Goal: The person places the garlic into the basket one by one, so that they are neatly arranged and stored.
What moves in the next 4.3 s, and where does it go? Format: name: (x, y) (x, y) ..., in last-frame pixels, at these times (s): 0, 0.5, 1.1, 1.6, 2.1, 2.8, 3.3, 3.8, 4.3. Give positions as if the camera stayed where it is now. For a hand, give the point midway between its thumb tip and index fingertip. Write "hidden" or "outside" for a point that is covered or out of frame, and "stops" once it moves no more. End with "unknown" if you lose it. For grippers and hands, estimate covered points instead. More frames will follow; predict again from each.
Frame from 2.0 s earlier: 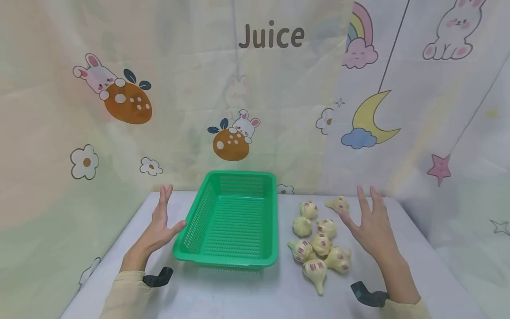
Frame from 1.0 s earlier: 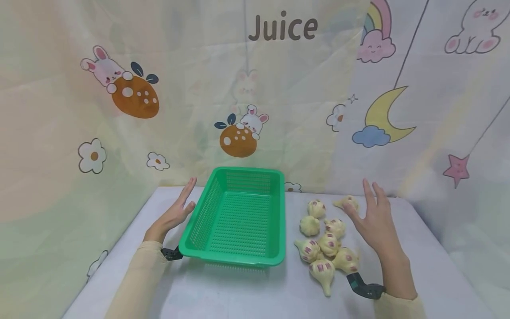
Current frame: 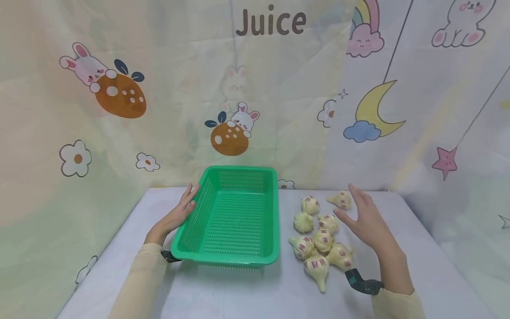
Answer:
garlic bulb with purple marks: (303, 247) (303, 247) (303, 247) (303, 247) (298, 247) (297, 246) (294, 242) (291, 239) (291, 237)
right hand: (347, 198) (336, 204) (314, 221) (301, 240) (300, 254) (298, 250) (293, 241) (292, 238) (294, 236)

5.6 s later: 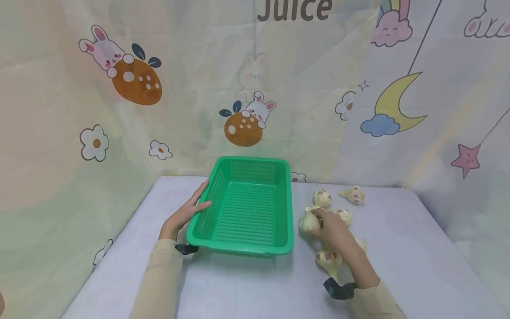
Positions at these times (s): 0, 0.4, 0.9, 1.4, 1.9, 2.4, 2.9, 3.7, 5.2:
garlic bulb with purple marks: (310, 224) (310, 218) (310, 210) (307, 203) (296, 194) (284, 189) (275, 185) (266, 186) (251, 181)
right hand: (313, 222) (315, 216) (316, 210) (314, 203) (302, 194) (290, 185) (281, 182) (270, 185) (254, 181)

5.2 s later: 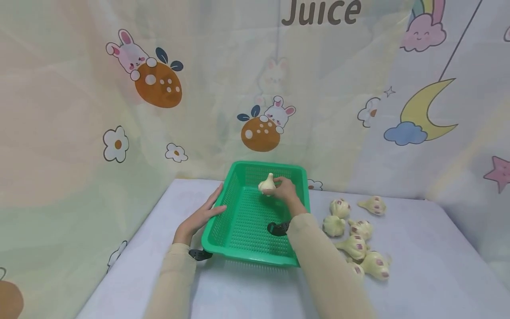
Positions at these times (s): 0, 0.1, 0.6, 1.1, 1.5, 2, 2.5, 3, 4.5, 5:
garlic bulb with purple marks: (267, 186) (265, 187) (258, 188) (255, 188) (253, 187) (251, 186) (250, 185) stops
right hand: (270, 186) (269, 187) (261, 188) (258, 188) (255, 188) (254, 187) stops

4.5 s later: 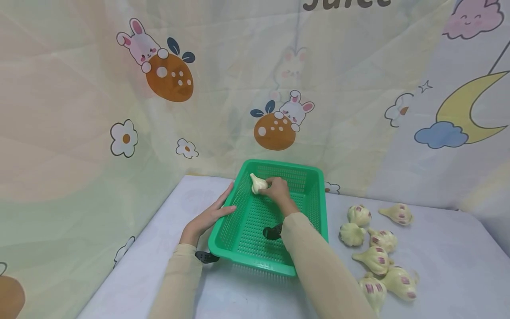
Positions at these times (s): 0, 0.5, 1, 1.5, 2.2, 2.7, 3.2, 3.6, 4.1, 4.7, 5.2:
right hand: (264, 186) (264, 185) (262, 185) (262, 187) (262, 187) (261, 184) (261, 172) (264, 166) (295, 175) (338, 238) (355, 279)

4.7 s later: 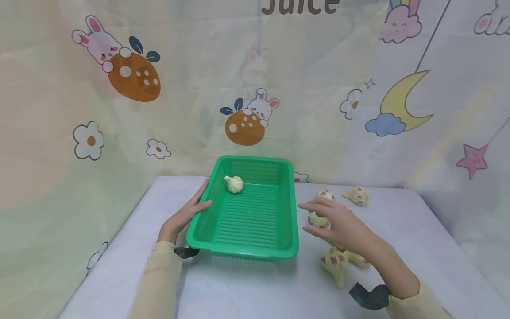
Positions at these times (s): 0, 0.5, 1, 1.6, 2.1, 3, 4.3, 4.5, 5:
garlic bulb with purple marks: (335, 263) (335, 263) (335, 263) (330, 263) (325, 253) (323, 244) (319, 240) stops
right hand: (304, 219) (320, 253) (333, 277) (332, 267) (323, 259) (318, 243) (321, 243) (322, 241) (326, 240)

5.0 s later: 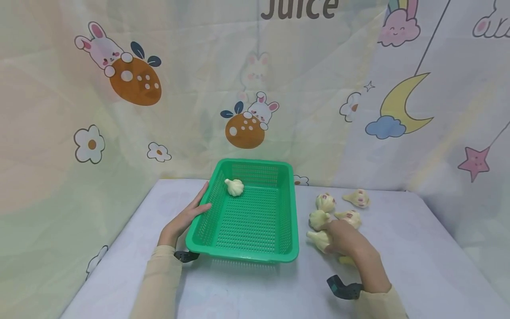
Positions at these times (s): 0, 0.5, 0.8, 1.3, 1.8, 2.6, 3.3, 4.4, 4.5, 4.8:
garlic bulb with purple marks: (322, 241) (321, 237) (320, 234) (319, 228) (315, 221) (308, 210) (301, 207) (296, 205) (293, 203) (286, 196)
right hand: (326, 243) (325, 242) (324, 238) (322, 230) (320, 223) (314, 212) (307, 209) (301, 206) (299, 205) (291, 197)

